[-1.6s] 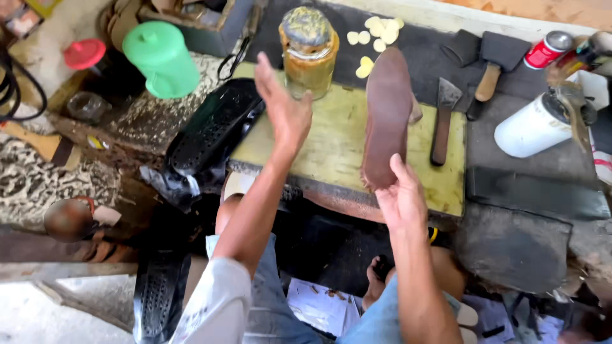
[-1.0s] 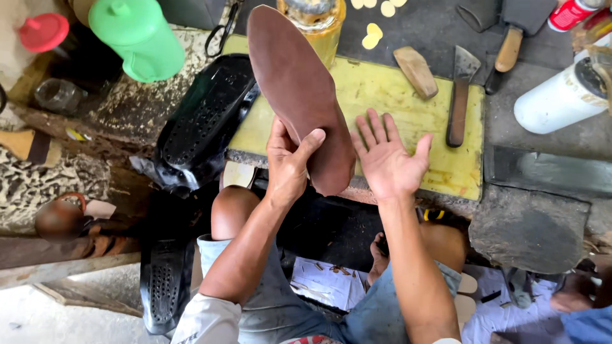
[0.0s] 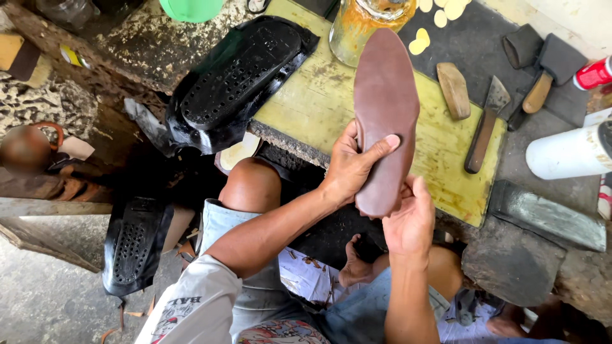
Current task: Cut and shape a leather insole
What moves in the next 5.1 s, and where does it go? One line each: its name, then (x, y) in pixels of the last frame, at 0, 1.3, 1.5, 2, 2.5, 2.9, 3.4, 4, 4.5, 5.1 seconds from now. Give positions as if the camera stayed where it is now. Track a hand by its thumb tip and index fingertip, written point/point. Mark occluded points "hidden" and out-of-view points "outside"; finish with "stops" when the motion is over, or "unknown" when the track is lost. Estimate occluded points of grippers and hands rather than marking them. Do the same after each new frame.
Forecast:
brown leather insole with cream underside: (385, 122) (390, 166) (390, 176) (412, 258) (374, 160) (372, 161) (377, 165) (386, 182) (383, 196) (395, 200)
left hand: (394, 138)/(376, 130) (407, 150)/(390, 136) (410, 161)/(398, 145) (403, 263)/(416, 248) (389, 134)/(390, 116) (402, 149)/(405, 136) (392, 125)/(406, 124) (415, 144)/(419, 141) (416, 147)/(411, 139) (411, 150)/(404, 145)
right hand: (416, 180)/(397, 186) (418, 169)/(411, 162) (436, 168)/(411, 164) (480, 236)/(406, 188) (399, 183)/(395, 162) (406, 174)/(393, 178) (404, 184)/(394, 183) (410, 183)/(398, 195) (404, 178)/(392, 199) (422, 172)/(411, 191)

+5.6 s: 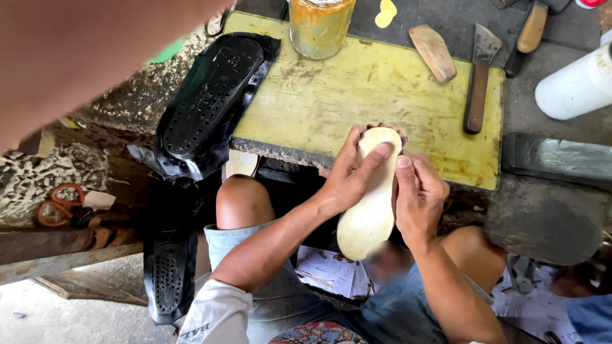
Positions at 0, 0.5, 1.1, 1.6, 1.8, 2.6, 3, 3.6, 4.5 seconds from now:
brown leather insole with cream underside: (373, 194) (373, 196) (359, 199) (364, 199) (359, 198) (357, 191) (403, 203) (337, 161) (340, 184)
left hand: (395, 144)/(391, 139) (380, 145)/(385, 144) (394, 158)/(391, 147) (387, 152)/(384, 146) (387, 159)/(384, 149) (374, 167)/(377, 150) (393, 245)/(405, 180) (405, 180)/(401, 142) (397, 208)/(392, 186)
right hand: (404, 158)/(393, 171) (410, 154)/(398, 164) (410, 161)/(400, 184) (408, 160)/(397, 172) (404, 162)/(395, 176) (414, 177)/(414, 171) (407, 197)/(410, 186) (414, 170)/(422, 150) (407, 193)/(399, 163)

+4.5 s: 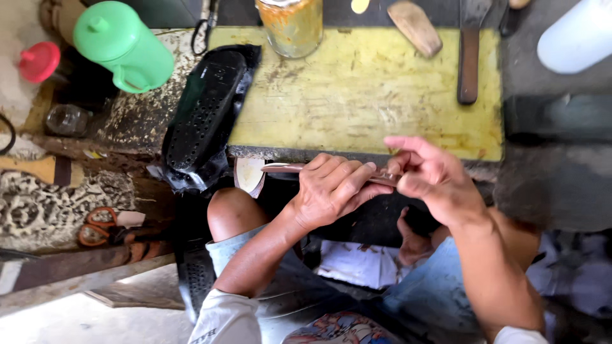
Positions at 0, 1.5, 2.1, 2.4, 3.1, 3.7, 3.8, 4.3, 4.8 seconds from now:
brown leather insole with cream underside: (330, 173) (341, 211) (317, 183) (318, 186) (330, 190) (338, 203) (343, 196) (327, 213) (334, 202)
left hand: (385, 188)/(375, 167) (360, 220)/(335, 183) (327, 166)/(300, 137) (327, 168)/(301, 141) (339, 192)/(318, 154) (357, 212)/(335, 173) (360, 209)/(332, 162) (343, 199)/(307, 152) (348, 205)/(311, 156)
right hand: (399, 172)/(390, 144) (390, 212)/(392, 185) (330, 151)/(335, 152) (349, 150)/(351, 163) (366, 177)/(365, 181) (373, 197)/(372, 208) (375, 195)/(367, 201) (362, 189)/(355, 197) (362, 197)/(361, 203)

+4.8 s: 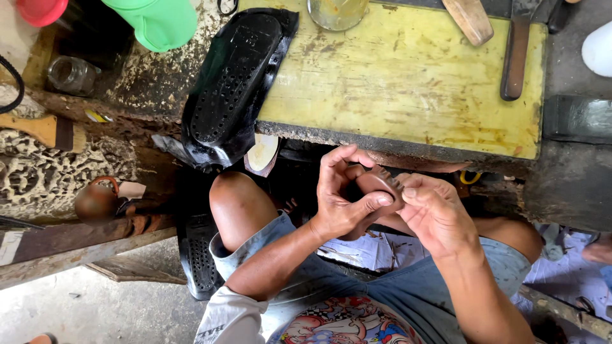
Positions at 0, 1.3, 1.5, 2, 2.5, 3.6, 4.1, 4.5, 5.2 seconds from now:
brown leather insole with cream underside: (373, 196) (371, 188) (371, 194) (366, 196) (365, 200) (360, 206) (360, 210) (363, 214) (358, 226)
left hand: (387, 200)/(352, 145) (380, 139)/(376, 133) (377, 148)/(377, 139) (382, 161)/(382, 150) (388, 173)/(388, 158) (386, 189)/(383, 177) (386, 198)/(390, 188) (392, 190)/(392, 178) (384, 186)/(388, 182)
right hand: (404, 193)/(402, 199) (398, 142)/(396, 157) (399, 149)/(392, 149) (421, 151)/(419, 165) (413, 160)/(414, 167) (414, 174)/(411, 183) (417, 182)/(435, 201) (417, 177)/(411, 186) (418, 180)/(407, 184)

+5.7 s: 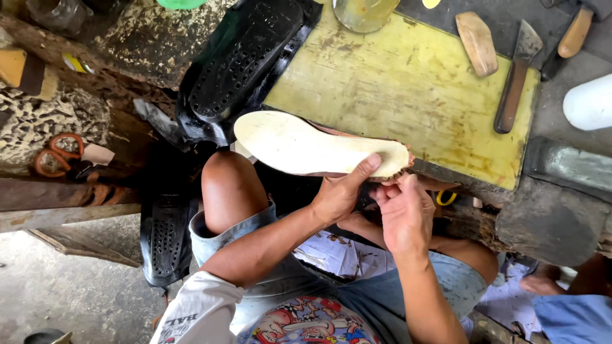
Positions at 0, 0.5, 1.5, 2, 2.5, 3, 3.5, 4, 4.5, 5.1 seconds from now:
brown leather insole with cream underside: (323, 150) (322, 155) (333, 146) (341, 143) (347, 140) (353, 133) (362, 121) (366, 127) (358, 131) (363, 144)
left hand: (385, 158)/(380, 144) (398, 160)/(393, 180) (394, 189)/(396, 193) (401, 192)/(403, 194) (406, 204)/(417, 179) (404, 205)/(415, 179) (400, 199)/(411, 171) (383, 143)/(401, 145) (378, 138)/(397, 148) (378, 136)/(388, 137)
right hand: (406, 177)/(393, 190) (409, 174)/(399, 194) (422, 198)/(413, 212) (424, 197)/(416, 213) (419, 200)/(414, 217) (419, 199)/(412, 219) (417, 191)/(406, 211) (419, 195)/(405, 200) (406, 193)/(391, 207) (401, 194)/(390, 216)

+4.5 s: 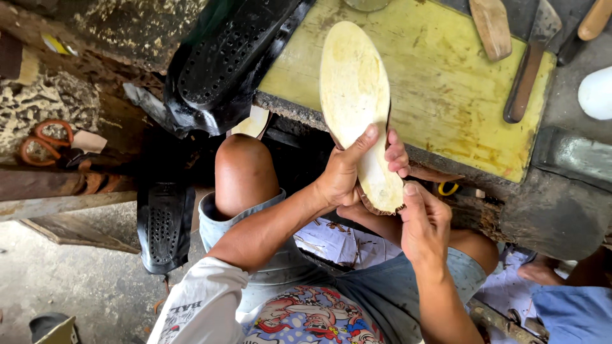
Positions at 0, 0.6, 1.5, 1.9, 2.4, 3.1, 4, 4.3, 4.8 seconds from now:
brown leather insole with cream underside: (363, 118) (368, 133) (452, 204) (490, 193) (379, 185) (390, 221) (376, 211) (373, 212) (365, 241)
left hand: (385, 126)/(405, 138) (386, 125)/(396, 126) (446, 214)/(431, 176) (407, 184)/(393, 179) (389, 149)/(393, 112) (414, 201)/(406, 161) (386, 170)/(420, 178) (391, 170)/(414, 174) (400, 200)/(395, 206)
right hand: (412, 185)/(396, 199) (407, 186)/(394, 208) (532, 217)/(513, 183) (588, 201)/(575, 179) (392, 227)/(404, 209) (417, 241)/(420, 202) (373, 212)/(385, 229) (368, 213)/(378, 225) (375, 240)/(376, 248)

